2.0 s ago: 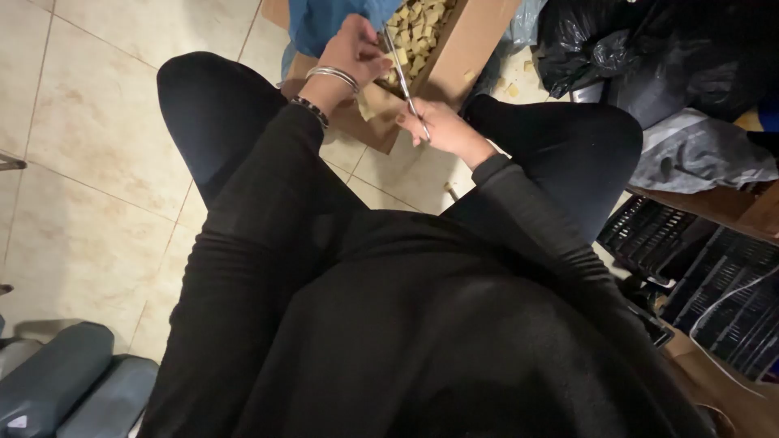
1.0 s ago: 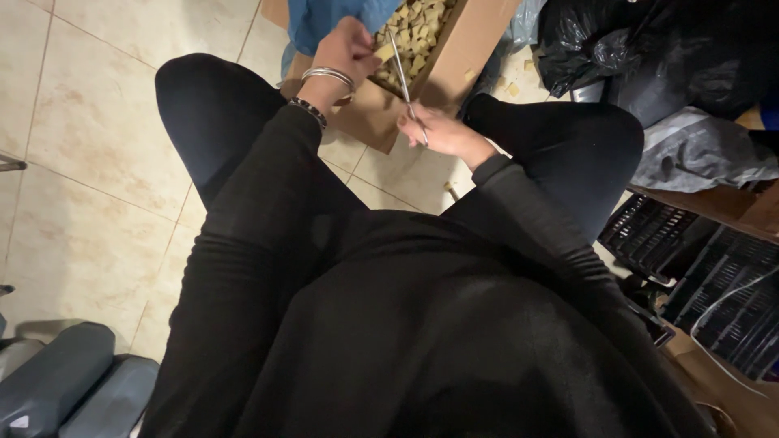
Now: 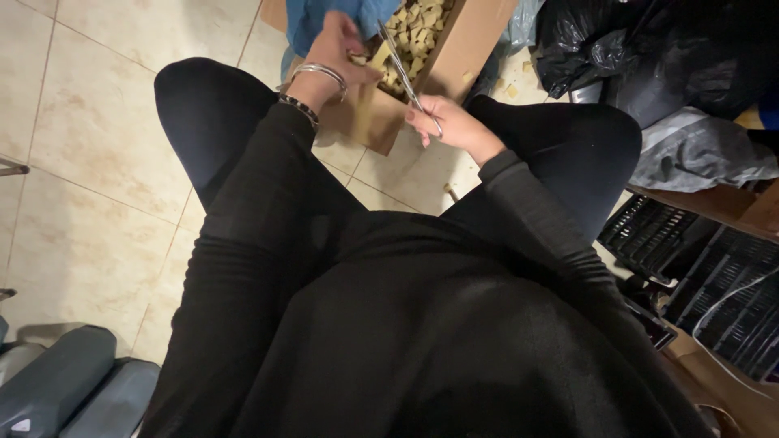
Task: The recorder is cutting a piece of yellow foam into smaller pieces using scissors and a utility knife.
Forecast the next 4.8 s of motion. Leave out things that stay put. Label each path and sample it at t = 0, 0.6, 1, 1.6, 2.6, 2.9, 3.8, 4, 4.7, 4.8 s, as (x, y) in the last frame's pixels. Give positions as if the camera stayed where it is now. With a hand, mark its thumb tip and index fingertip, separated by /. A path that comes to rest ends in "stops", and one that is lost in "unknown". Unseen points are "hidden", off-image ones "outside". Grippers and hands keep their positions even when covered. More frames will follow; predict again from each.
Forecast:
metal scissors: (409, 88) (413, 88) (410, 87) (406, 89) (404, 89) (391, 97) (412, 74) (414, 62) (406, 69) (409, 70)
yellow foam strips: (371, 75) (369, 52) (377, 62) (372, 57) (358, 52) (364, 48) (381, 38) (381, 24) (366, 23) (373, 20)
left hand: (377, 78)/(353, 30) (360, 75)/(351, 75) (366, 81)/(366, 56) (361, 68)/(358, 62) (362, 71)/(350, 45) (378, 90)/(340, 18) (358, 48)/(359, 29) (364, 39)/(357, 22) (347, 35)/(344, 23) (352, 35)/(351, 22)
right hand: (405, 115)/(419, 130) (406, 114)/(414, 133) (398, 112)/(410, 125) (400, 114)/(412, 130) (399, 111)/(408, 136) (390, 137)/(403, 133) (400, 101)/(415, 123) (402, 88)/(414, 100) (402, 93)/(405, 110) (404, 99)/(412, 123)

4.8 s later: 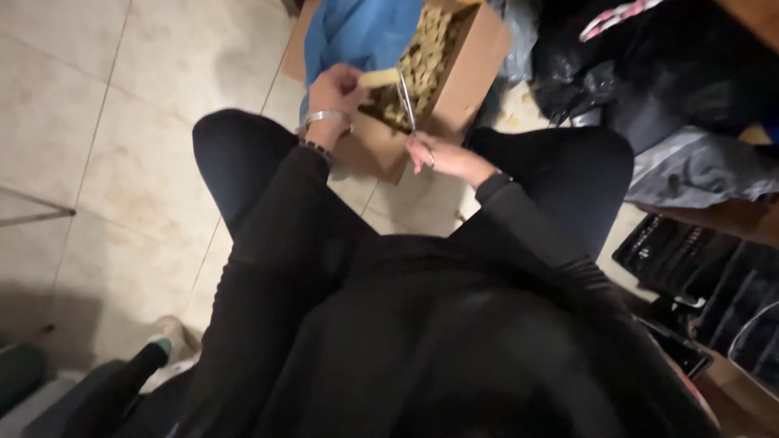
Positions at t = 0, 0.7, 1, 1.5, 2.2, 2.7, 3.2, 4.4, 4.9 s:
metal scissors: (411, 118) (411, 121) (411, 119) (408, 123) (408, 126) (406, 126) (659, 106) hidden hidden
white-handled knife: hidden hidden hidden hidden hidden hidden outside hidden (606, 114)
yellow foam strips: (377, 79) (383, 90) (385, 96) (381, 89) (395, 104) (373, 77) hidden hidden hidden
left hand: (360, 93)/(359, 82) (374, 102)/(370, 92) (380, 109)/(374, 101) (381, 98)/(375, 104) (397, 101)/(390, 108) (377, 86)/(368, 82) (365, 97)/(354, 92) (375, 76)/(373, 56) (401, 17)/outside
right hand: (408, 143)/(417, 164) (407, 146)/(412, 161) (405, 146)/(417, 162) (401, 141)/(408, 153) (401, 148)/(404, 155) (395, 154)/(414, 165) (669, 189)/(685, 125) unknown

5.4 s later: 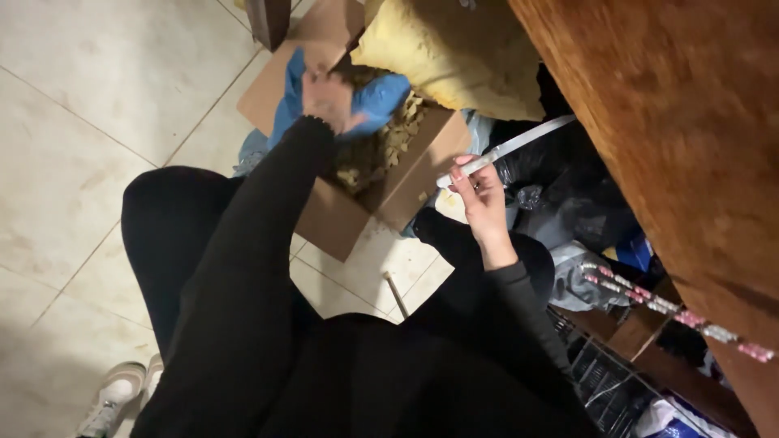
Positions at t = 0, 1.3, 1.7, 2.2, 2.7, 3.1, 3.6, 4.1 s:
white-handled knife: (497, 153) (520, 242) (435, 219) (441, 215) (461, 258) (475, 275) (479, 286) (461, 270)
large yellow foam block: (448, 51) (376, 94) (349, 106) (352, 105) (395, 160) (377, 168) (376, 176) (390, 153)
blue cloth: (341, 100) (404, 304) stops
left hand: (360, 118)/(334, 85) (358, 166)/(372, 183) (315, 150)/(334, 152) (324, 123)/(307, 64) (383, 202)/(366, 154) (339, 268)/(366, 251) (395, 209)/(441, 180) (428, 237)/(440, 152)
right hand: (455, 177)/(458, 163) (500, 239)/(493, 219) (421, 238)/(423, 223) (428, 233)/(427, 218) (449, 268)/(444, 256) (461, 292)/(451, 275) (463, 295)/(458, 275) (446, 273)/(446, 251)

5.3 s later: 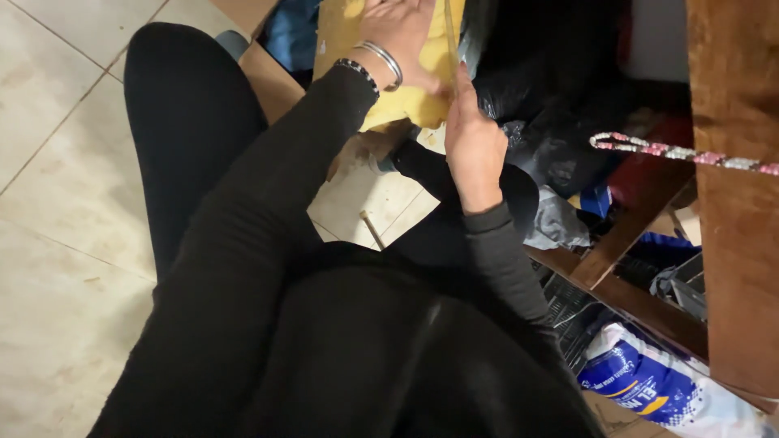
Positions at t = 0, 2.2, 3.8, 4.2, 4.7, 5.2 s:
white-handled knife: (454, 55) (433, 138) (413, 56) (419, 142) (430, 62) (444, 79)
large yellow foam block: (389, 61) (386, 75) (357, 69) (371, 71) (379, 64) (381, 69)
left hand: (435, 85)/(425, 3) (433, 65)/(411, 31) (382, 95)/(390, 41) (380, 97)/(395, 39) (397, 125)/(416, 31) (412, 118)/(420, 45)
right hand: (455, 102)/(470, 63) (435, 175)/(444, 148) (417, 90)/(420, 73) (428, 185)/(434, 157) (408, 80)/(428, 72) (431, 78)/(419, 81)

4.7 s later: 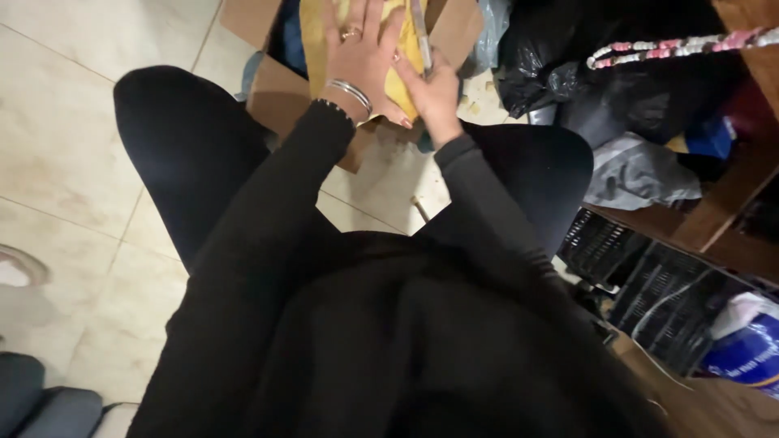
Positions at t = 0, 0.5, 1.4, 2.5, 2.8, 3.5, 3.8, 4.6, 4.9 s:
white-handled knife: (422, 36) (444, 50) (516, 117) (425, 46) (389, 64) (363, 33) (378, 53) (400, 100) (402, 109)
large yellow foam block: (368, 55) (371, 59) (426, 33) (381, 68) (367, 73) (366, 77) (375, 69) (399, 76) (401, 66)
left hand: (401, 112)/(397, 8) (413, 102)/(401, 23) (398, 43)/(385, 47) (371, 34)/(379, 39) (371, 31)/(378, 37) (375, 41)/(378, 42) (376, 34)/(375, 26) (365, 33)/(364, 35) (395, 39)/(361, 44)
right hand: (401, 63)/(424, 46) (427, 53)/(418, 58) (485, 150)/(471, 141) (425, 77)/(435, 46) (409, 106)/(402, 69) (370, 61)/(373, 31) (392, 102)/(390, 67) (419, 142)/(415, 104) (406, 137)/(410, 102)

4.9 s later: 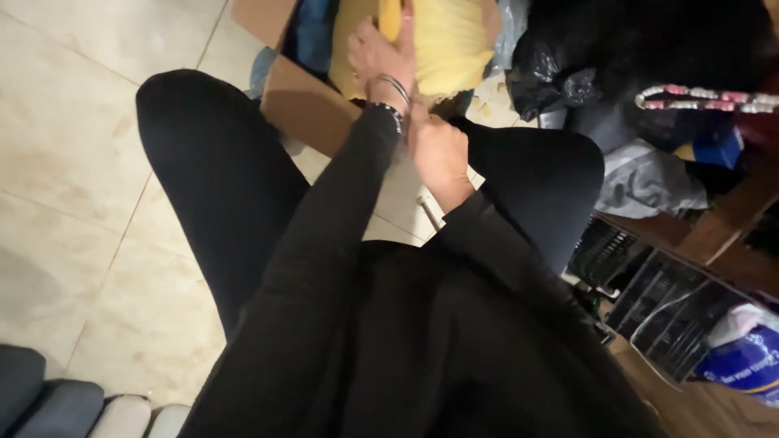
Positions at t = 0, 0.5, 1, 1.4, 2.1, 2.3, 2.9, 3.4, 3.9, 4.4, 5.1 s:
white-handled knife: (414, 92) (404, 51) (365, 11) (395, 103) (423, 9) (415, 11) outside outside outside (366, 26) (377, 94)
large yellow foam block: (414, 46) (407, 43) (385, 48) (394, 55) (396, 44) (394, 40) (398, 31) (385, 29) (381, 23) (371, 32) (384, 52)
left hand: (410, 16)/(372, 20) (372, 6)/(367, 26) (373, 22)/(372, 35) (374, 13)/(378, 41) (382, 30)/(367, 39) (382, 26)/(362, 44) (405, 39)/(396, 60) (392, 47)/(386, 52) (361, 11)/(366, 57) (359, 5)/(358, 18) (361, 23)/(348, 23)
right hand: (417, 122)/(423, 85) (422, 102)/(422, 56) (372, 42)/(375, 8) (406, 155)/(408, 118) (398, 30)/(426, 3) (391, 32)/(410, 5) outside outside outside (382, 68)/(379, 34) (396, 149)/(389, 107)

